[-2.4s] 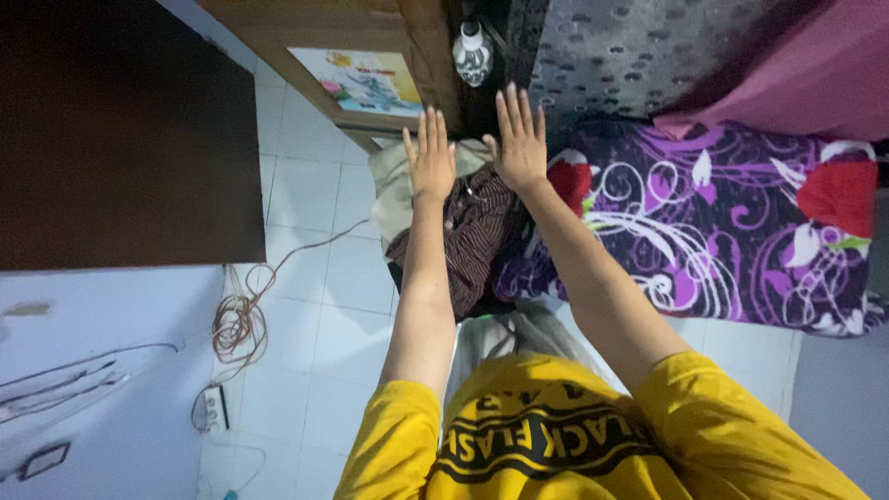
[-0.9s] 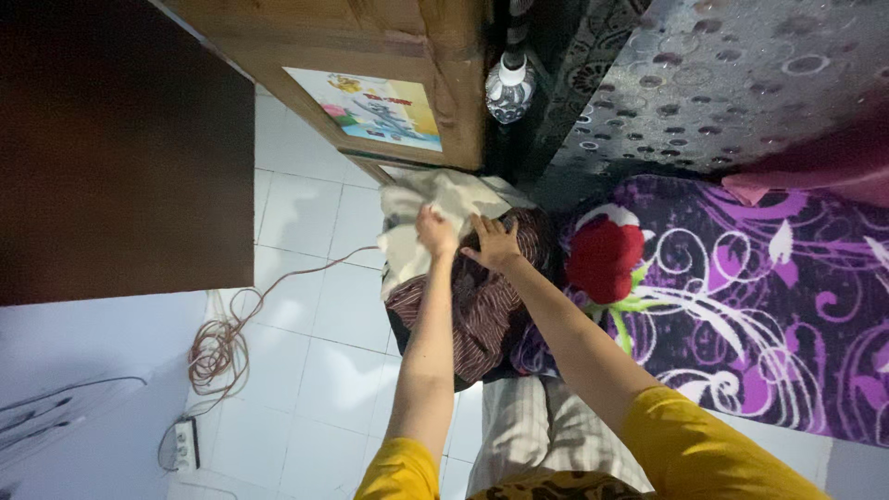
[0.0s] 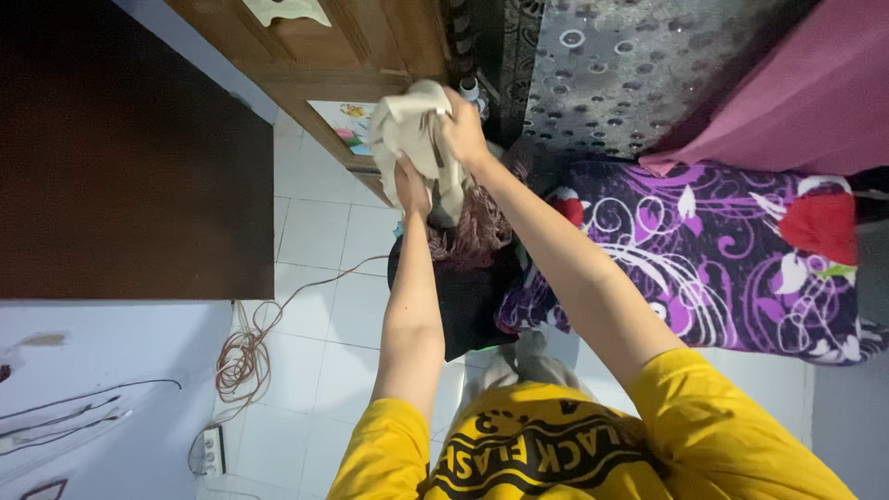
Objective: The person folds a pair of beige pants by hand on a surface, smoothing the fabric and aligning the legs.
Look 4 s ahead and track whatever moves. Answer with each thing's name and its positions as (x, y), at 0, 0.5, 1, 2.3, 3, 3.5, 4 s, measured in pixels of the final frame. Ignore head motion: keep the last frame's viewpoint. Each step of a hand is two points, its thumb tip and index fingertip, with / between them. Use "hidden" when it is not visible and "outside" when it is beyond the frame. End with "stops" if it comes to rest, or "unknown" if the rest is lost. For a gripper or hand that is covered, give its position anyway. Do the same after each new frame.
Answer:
beige pants: (421, 146) (446, 150) (583, 188) (713, 251) (840, 284) outside outside
left hand: (403, 155)/(409, 149) (393, 63)/(394, 48) (627, 79)/outside (652, 229)/(618, 193) (822, 216)/(807, 204) (827, 162)/(792, 159) (866, 141)/(837, 131)
right hand: (444, 113)/(437, 92) (445, 150)/(462, 94) (607, 43)/(603, 51) (741, 230)/(736, 218) (842, 215)/(852, 205) outside outside

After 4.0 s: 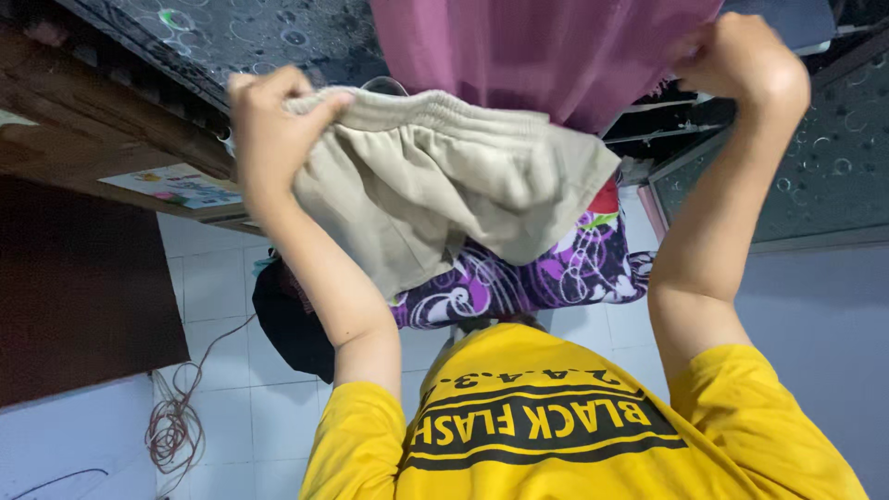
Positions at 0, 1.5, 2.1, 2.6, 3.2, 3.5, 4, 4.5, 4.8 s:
beige pants: (438, 181) (689, 103) (517, 213) (506, 223) (494, 208) (493, 214) (493, 214) (494, 210) (505, 212)
left hand: (353, 109)/(319, 109) (517, 61)/(528, 25) (389, 196)/(389, 173) (413, 214)/(396, 211) (382, 193)/(366, 194) (446, 218)/(430, 199) (422, 248)/(408, 226) (556, 180)/(556, 161) (527, 167)/(517, 161)
right hand: (668, 75)/(665, 54) (792, 50)/(824, 22) (454, 285)/(431, 274) (555, 187)/(585, 173) (537, 128)/(540, 118) (468, 220)/(473, 191) (595, 217)/(627, 204) (594, 184)/(592, 196) (618, 180)/(612, 180)

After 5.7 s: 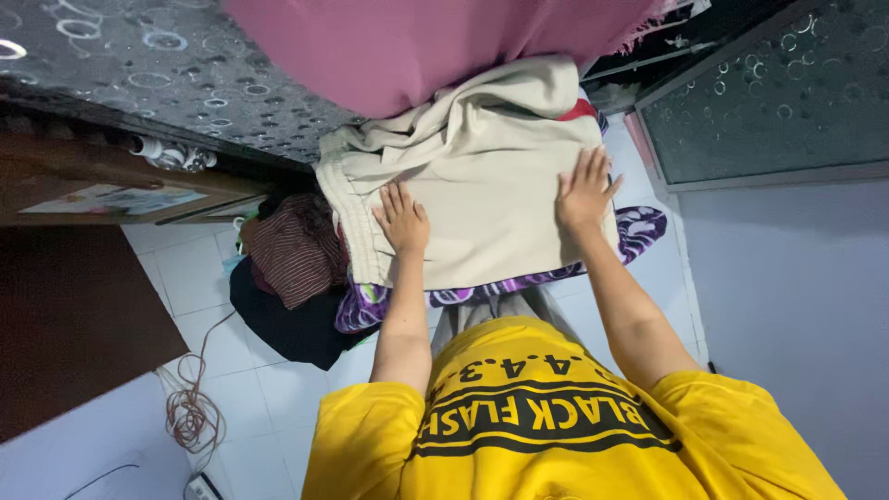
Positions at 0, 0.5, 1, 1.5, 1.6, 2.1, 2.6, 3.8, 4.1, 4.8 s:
left hand: (421, 205)/(402, 182) (425, 239)/(409, 213) (401, 239)/(383, 217) (386, 233)/(376, 207) (385, 230)/(374, 206) (351, 186)/(326, 185) (343, 185)/(329, 185) (366, 239)/(340, 231) (457, 237)/(459, 213) (446, 211)/(428, 188)
right hand: (558, 178)/(578, 151) (497, 235)/(504, 204) (513, 220)/(529, 192) (436, 251)/(422, 223) (445, 221)/(437, 189) (405, 208)/(415, 174) (436, 199)/(438, 166) (545, 209)/(567, 182) (485, 238)/(495, 209) (530, 192)/(544, 163)

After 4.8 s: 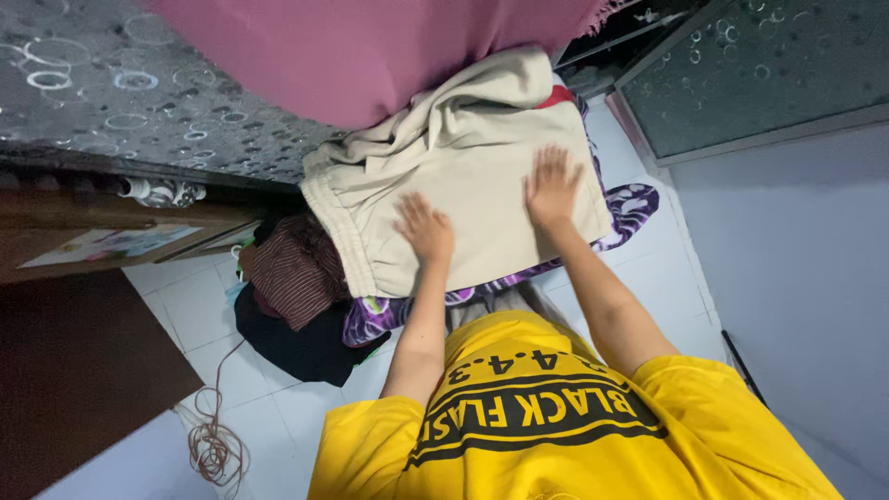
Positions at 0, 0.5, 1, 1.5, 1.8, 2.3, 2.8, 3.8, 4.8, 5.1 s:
beige pants: (458, 181) (458, 181) (458, 181) (450, 175) (451, 180) (452, 184) (452, 184) (452, 176) (441, 176) (441, 176)
left hand: (443, 213)/(422, 192) (442, 178)/(426, 162) (455, 179)/(446, 157) (494, 118)/(492, 104) (481, 112)/(475, 110) (510, 157)/(512, 130) (466, 167)/(444, 141) (535, 223)/(533, 190) (413, 212)/(386, 195) (426, 218)/(401, 200)
right hand: (523, 183)/(534, 153) (527, 160)/(530, 130) (486, 191)/(483, 161) (566, 102)/(583, 102) (544, 110)/(541, 105) (543, 133)/(549, 110) (541, 153)/(557, 123) (577, 195)/(587, 203) (547, 159)/(569, 127) (455, 245)/(448, 213)

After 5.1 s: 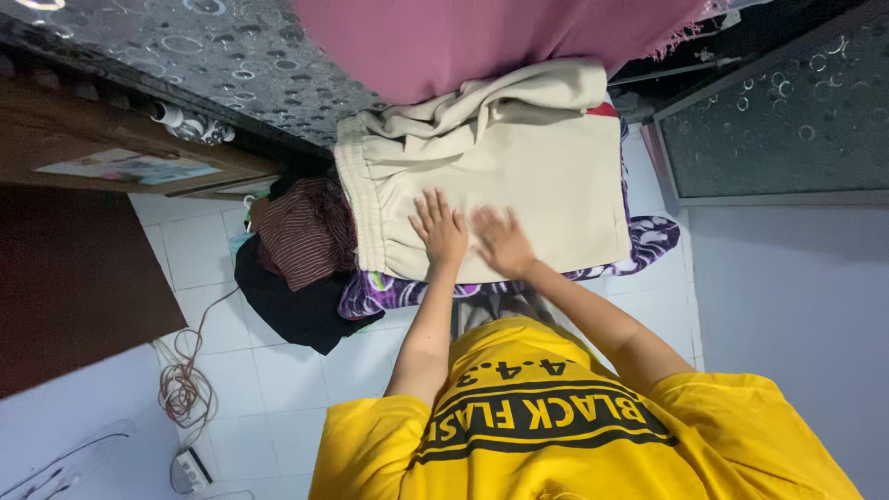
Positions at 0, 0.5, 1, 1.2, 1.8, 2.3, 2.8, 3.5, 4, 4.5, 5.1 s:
left hand: (456, 214)/(435, 191) (427, 197)/(413, 174) (406, 204)/(396, 175) (403, 209)/(389, 180) (404, 223)/(381, 202) (400, 224)/(382, 205) (402, 230)/(379, 207) (542, 274)/(551, 233) (526, 222)/(534, 214) (518, 246)/(508, 247) (522, 219)/(530, 200)
right hand: (481, 246)/(480, 213) (479, 184)/(481, 157) (419, 208)/(416, 183) (446, 189)/(448, 167) (422, 250)/(417, 221) (545, 198)/(568, 173) (481, 239)/(487, 209) (547, 160)/(560, 129) (542, 138)/(549, 118) (542, 195)/(548, 203) (580, 150)/(580, 144)

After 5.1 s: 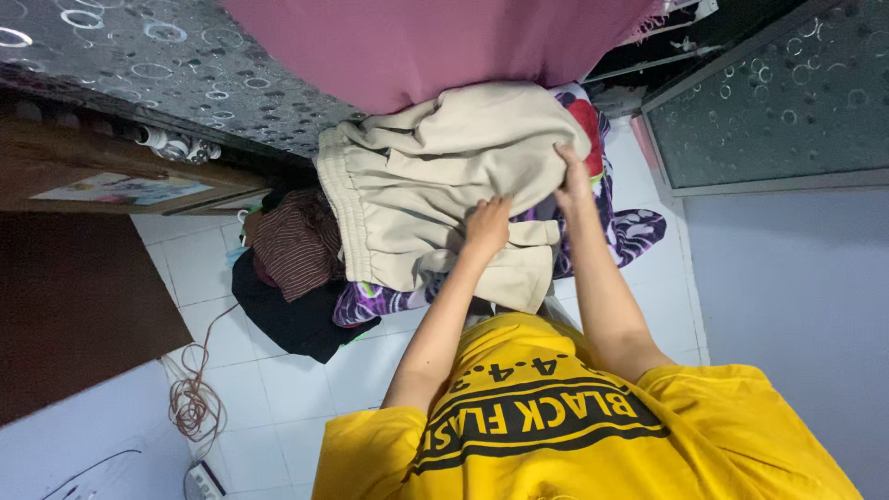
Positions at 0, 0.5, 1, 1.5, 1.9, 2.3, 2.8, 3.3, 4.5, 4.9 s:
beige pants: (456, 187) (450, 201) (469, 199) (478, 203) (473, 206) (502, 199) (527, 301) (471, 218) (473, 199) (473, 199)
left hand: (500, 222)/(506, 202) (518, 261)/(521, 245) (526, 290)/(537, 277) (422, 209)/(408, 192) (448, 145)/(449, 124) (422, 159)/(405, 131) (352, 351)/(336, 312) (450, 170)/(442, 138) (429, 150)/(412, 126) (400, 159)/(384, 133)
right hand: (552, 149)/(552, 142) (540, 148)/(535, 152) (599, 112)/(597, 104) (599, 131)/(604, 126) (593, 135)/(602, 131) (671, 127)/(677, 125) (830, 190)/(846, 180) (550, 123)/(564, 95) (535, 111)/(553, 83) (447, 146)/(461, 115)

